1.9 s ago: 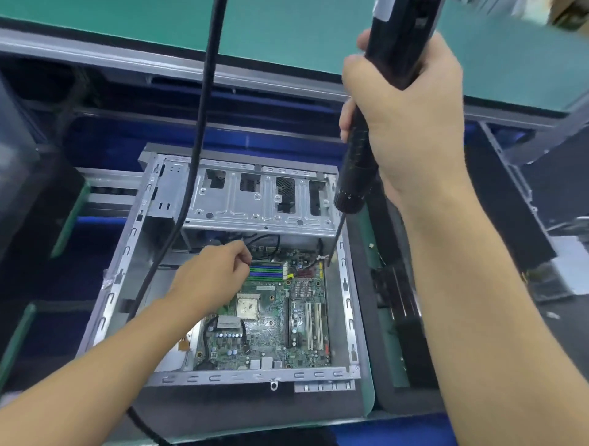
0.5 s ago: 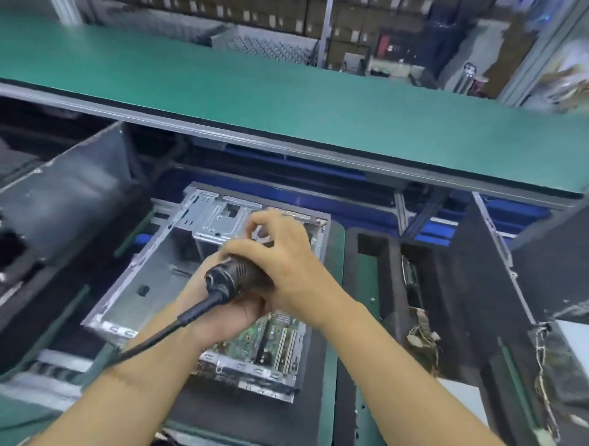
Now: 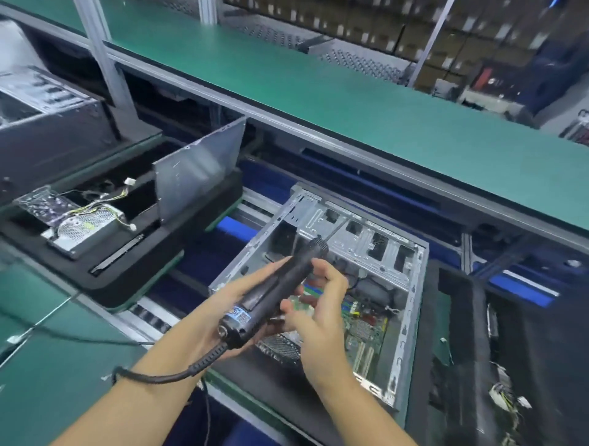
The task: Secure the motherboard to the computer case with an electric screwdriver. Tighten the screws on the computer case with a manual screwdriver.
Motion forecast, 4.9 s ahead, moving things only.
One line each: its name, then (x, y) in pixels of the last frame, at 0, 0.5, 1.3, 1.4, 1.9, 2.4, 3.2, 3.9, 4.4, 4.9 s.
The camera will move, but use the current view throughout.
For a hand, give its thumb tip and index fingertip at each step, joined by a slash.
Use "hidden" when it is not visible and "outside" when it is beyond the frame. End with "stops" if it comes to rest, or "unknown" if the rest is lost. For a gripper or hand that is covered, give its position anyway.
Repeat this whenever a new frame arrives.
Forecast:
black corded electric screwdriver: (255, 295) (164, 308) (93, 398) (87, 404) (84, 411) (84, 401) (70, 411) (71, 407) stops

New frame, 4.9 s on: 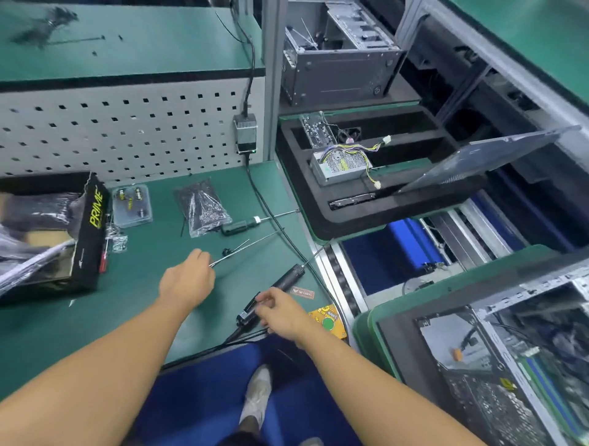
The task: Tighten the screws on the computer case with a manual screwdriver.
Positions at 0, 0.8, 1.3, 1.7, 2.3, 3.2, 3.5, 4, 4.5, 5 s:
long orange-and-black manual screwdriver: (208, 267) (371, 230) outside outside outside outside outside outside hidden hidden
left hand: (204, 266)/(205, 267) (379, 238)/(388, 242) outside outside outside outside outside outside outside outside
right hand: (260, 309)/(257, 302) (357, 262)/(359, 255) outside outside unknown

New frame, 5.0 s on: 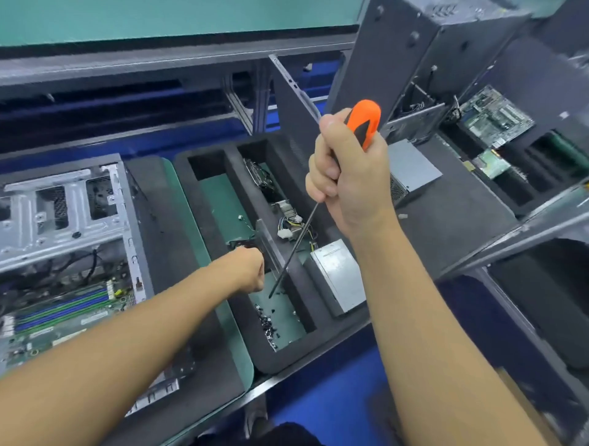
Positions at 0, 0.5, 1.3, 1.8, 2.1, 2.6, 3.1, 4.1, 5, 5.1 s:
long orange-and-black manual screwdriver: (331, 182) (367, 193) (361, 204) (360, 209) (360, 210) (362, 209) (362, 213) (304, 120) outside outside
small screw: hidden hidden hidden hidden hidden hidden hidden (231, 266) outside outside
left hand: (254, 280)/(257, 283) (265, 295)/(271, 292) (264, 310)/(272, 310) (277, 331)/(276, 314) (270, 310)/(276, 311) (277, 307)/(274, 303) (270, 314)/(275, 308) (234, 259)/(245, 253) outside outside
right hand: (317, 125)/(336, 153) (363, 147)/(376, 169) (354, 156)/(370, 181) (353, 164)/(366, 186) (352, 164)/(366, 186) (354, 164)/(369, 186) (355, 166)/(370, 189) (298, 28)/(326, 67) unknown

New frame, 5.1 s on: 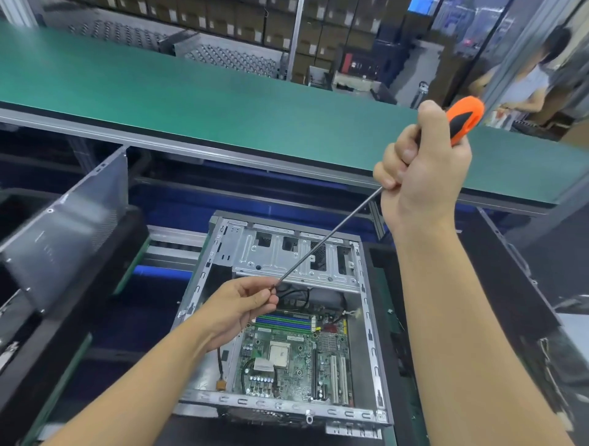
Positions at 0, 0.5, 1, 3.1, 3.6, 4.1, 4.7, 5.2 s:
long orange-and-black manual screwdriver: (391, 180) (381, 195) (367, 184) hidden hidden (328, 184) stops
left hand: (268, 299)/(277, 287) (239, 304)/(242, 305) (244, 299)/(243, 295) unknown
right hand: (413, 110)/(425, 142) (399, 136)/(410, 165) (381, 137)/(390, 161) unknown

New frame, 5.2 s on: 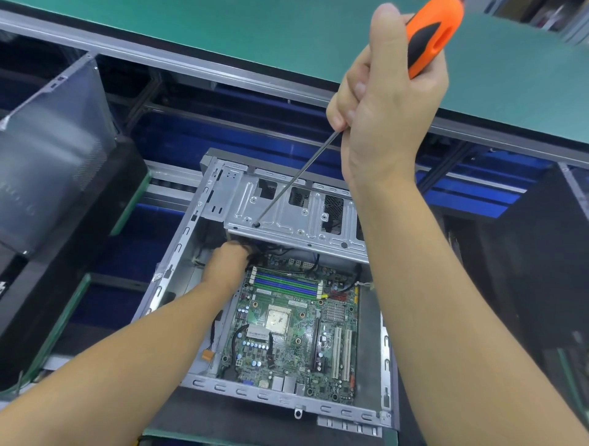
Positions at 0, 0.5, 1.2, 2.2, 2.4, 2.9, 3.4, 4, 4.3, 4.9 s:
long orange-and-black manual screwdriver: (352, 116) (335, 110) (287, 135) (260, 164) (259, 163) (258, 165) (256, 168) (256, 167) (252, 171) (249, 169)
left hand: (235, 257)/(249, 252) (235, 256)/(245, 253) (230, 257)/(247, 249) (246, 260)/(247, 256) (246, 260)/(248, 258) (251, 261)/(251, 259) (251, 260)/(250, 258) (251, 260)/(250, 258) (250, 260)/(251, 257) (246, 252)/(249, 250)
right hand: (366, 20)/(378, 59) (344, 17)/(358, 58) (265, 59)/(278, 98) (239, 117)/(253, 135) (239, 116)/(250, 131) (236, 119)/(247, 134) (232, 122)/(242, 138) (234, 123)/(247, 141) (227, 123)/(244, 149) (231, 130)/(255, 133)

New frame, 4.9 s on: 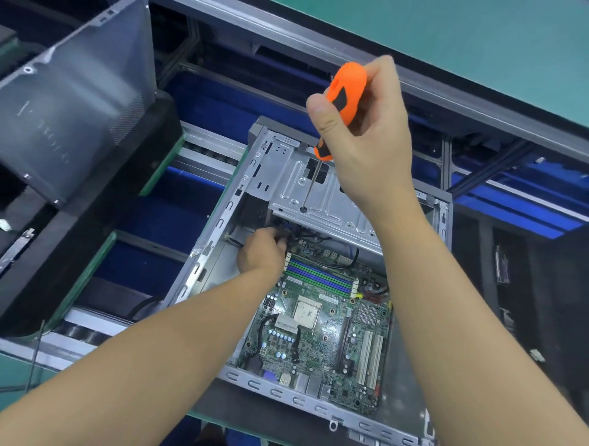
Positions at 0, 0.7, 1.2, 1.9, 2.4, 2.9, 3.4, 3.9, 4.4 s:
long orange-and-black manual screwdriver: (325, 147) (329, 150) (332, 147) (336, 151) (336, 155) stops
left hand: (281, 236)/(283, 234) (261, 243)/(280, 233) (263, 241)/(280, 232) (262, 245)/(277, 235) (258, 245)/(276, 237) (265, 247)/(269, 246) (276, 244)/(278, 241) (280, 242)/(279, 245) (264, 256)/(270, 252)
right hand: (315, 95)/(340, 103) (325, 84)/(356, 101) (348, 85)/(329, 85) (330, 91)/(334, 96) (322, 83)/(337, 101) (320, 79)/(346, 100) (317, 80)/(343, 108) (333, 84)/(349, 103) (339, 94)/(348, 99)

